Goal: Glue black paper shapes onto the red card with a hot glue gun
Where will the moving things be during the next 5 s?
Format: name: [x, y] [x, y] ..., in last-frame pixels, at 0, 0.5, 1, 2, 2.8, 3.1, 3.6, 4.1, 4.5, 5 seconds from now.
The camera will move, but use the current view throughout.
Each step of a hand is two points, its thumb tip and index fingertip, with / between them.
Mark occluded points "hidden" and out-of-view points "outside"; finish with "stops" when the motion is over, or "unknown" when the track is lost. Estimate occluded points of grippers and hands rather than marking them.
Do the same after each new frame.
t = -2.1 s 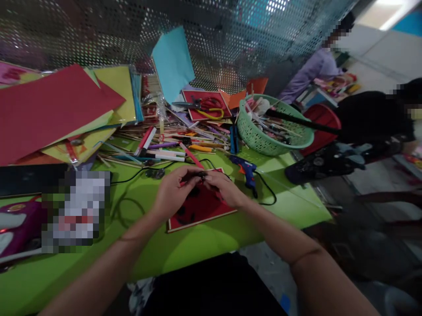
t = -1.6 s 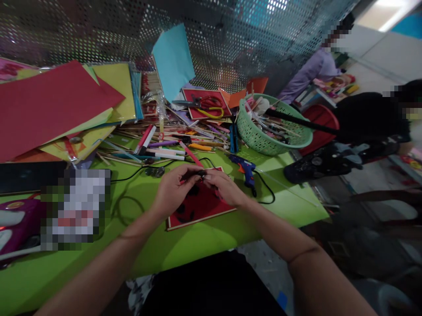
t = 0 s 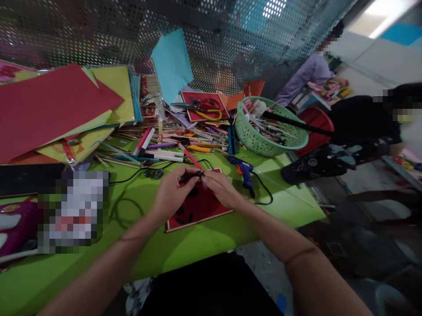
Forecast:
left hand: [199, 177]/[200, 173] [198, 179]/[201, 174] [199, 176]/[198, 171] [197, 177]/[196, 170] [200, 178]/[199, 169] [198, 174]/[195, 166] [201, 178]/[200, 170] stops
right hand: [202, 178]/[208, 188] [204, 177]/[209, 186] [204, 176]/[207, 186] [200, 178]/[203, 178] [205, 177]/[203, 178] [204, 174]/[203, 173] [202, 179]/[205, 187] [203, 179]/[209, 189] stops

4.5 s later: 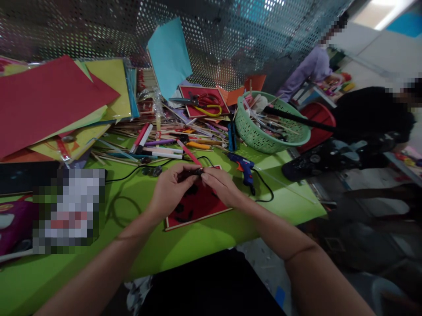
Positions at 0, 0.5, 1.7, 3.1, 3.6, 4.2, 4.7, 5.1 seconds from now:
right hand: [202, 174]/[208, 187] [203, 175]/[210, 186] [202, 174]/[201, 173] [205, 174]/[206, 175] [205, 174]/[206, 175] [205, 171]/[206, 172] [201, 173]/[208, 183] [205, 175]/[211, 184]

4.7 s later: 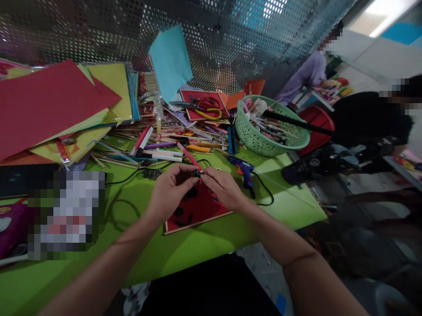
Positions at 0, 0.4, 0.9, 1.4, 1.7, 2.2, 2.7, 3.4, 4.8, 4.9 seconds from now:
small black paper flower: [198, 174] [200, 176] [200, 176] [200, 175] [200, 176] [199, 176] [199, 175] [200, 177] [193, 171] [191, 169]
left hand: [200, 178]/[197, 171] [201, 180]/[199, 173] [200, 180]/[200, 173] [200, 179]/[199, 173] [201, 180]/[200, 173] [201, 180]/[199, 173] [200, 179]/[198, 173] [196, 182]/[199, 177] [195, 174]/[190, 169] [193, 174]/[188, 167]
right hand: [201, 176]/[208, 186] [205, 178]/[211, 187] [205, 178]/[213, 186] [202, 179]/[207, 188] [204, 179]/[208, 188] [201, 179]/[207, 188] [204, 176]/[209, 187] [205, 177]/[211, 185] [209, 176]/[205, 184] [208, 174]/[200, 176]

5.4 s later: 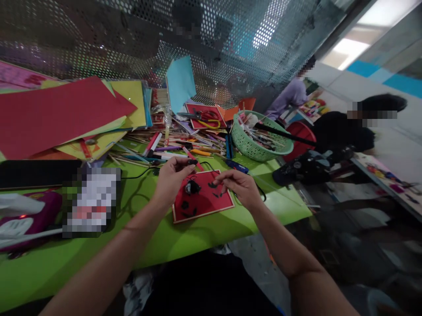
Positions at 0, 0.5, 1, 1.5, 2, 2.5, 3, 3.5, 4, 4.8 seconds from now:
blue hot glue gun: [240, 168] [240, 168] [240, 168] [240, 168] [240, 168] [240, 168] [240, 168] [246, 167] [259, 165] [233, 159]
left hand: [196, 166]/[190, 162] [191, 164]/[183, 159] [190, 163]/[183, 160] [195, 165]/[187, 163] [193, 165]/[187, 163] [189, 164]/[185, 160] [189, 162]/[184, 155] [193, 164]/[187, 157] [194, 166]/[188, 159] [194, 165]/[188, 161]
right hand: [222, 180]/[217, 179] [267, 217]/[269, 215] [270, 224]/[269, 227] [251, 214]/[249, 217] [220, 202]/[224, 213] [237, 206]/[236, 216] [247, 174]/[250, 179] [247, 179]/[254, 172] [258, 181]/[250, 173] [229, 168]/[222, 171]

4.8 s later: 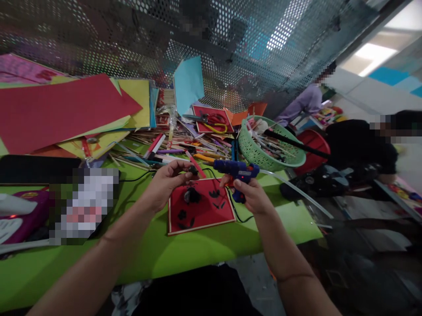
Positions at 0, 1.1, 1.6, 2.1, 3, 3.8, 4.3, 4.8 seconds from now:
blue hot glue gun: [238, 169] [233, 178] stops
left hand: [195, 174]/[190, 168] [197, 177]/[196, 169] [198, 177]/[197, 170] [197, 177]/[196, 170] [197, 176]/[195, 170] [197, 176]/[195, 169] [197, 177]/[195, 170] [198, 179]/[197, 172]
right hand: [233, 181]/[225, 182] [223, 188]/[222, 190] [223, 188]/[221, 189] [222, 188]/[219, 188] [222, 189]/[219, 189] [222, 190]/[217, 189] [222, 189]/[217, 186] [222, 188]/[218, 183]

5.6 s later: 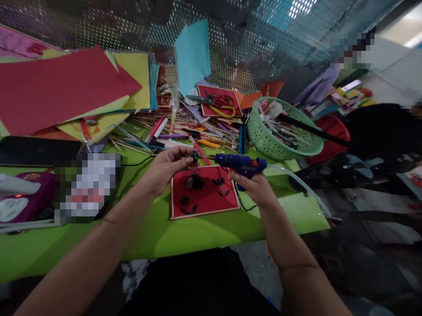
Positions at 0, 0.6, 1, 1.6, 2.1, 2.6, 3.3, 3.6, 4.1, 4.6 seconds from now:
blue hot glue gun: [243, 164] [248, 163] [248, 163] [250, 163] [250, 163] [249, 162] [251, 161] [251, 161] [252, 159] [258, 156]
small black paper flower: [194, 156] [194, 171] [196, 175] stops
left hand: [196, 161]/[194, 153] [190, 173]/[196, 171] [198, 175]/[202, 177] [198, 175]/[201, 177] unknown
right hand: [229, 176]/[228, 176] [234, 173]/[232, 175] [236, 174]/[233, 176] [238, 174]/[231, 168] [238, 174]/[231, 167] [238, 172]/[231, 165] [239, 171]/[235, 173] [238, 171]/[233, 169] [240, 169]/[236, 168] [246, 163]/[242, 163]

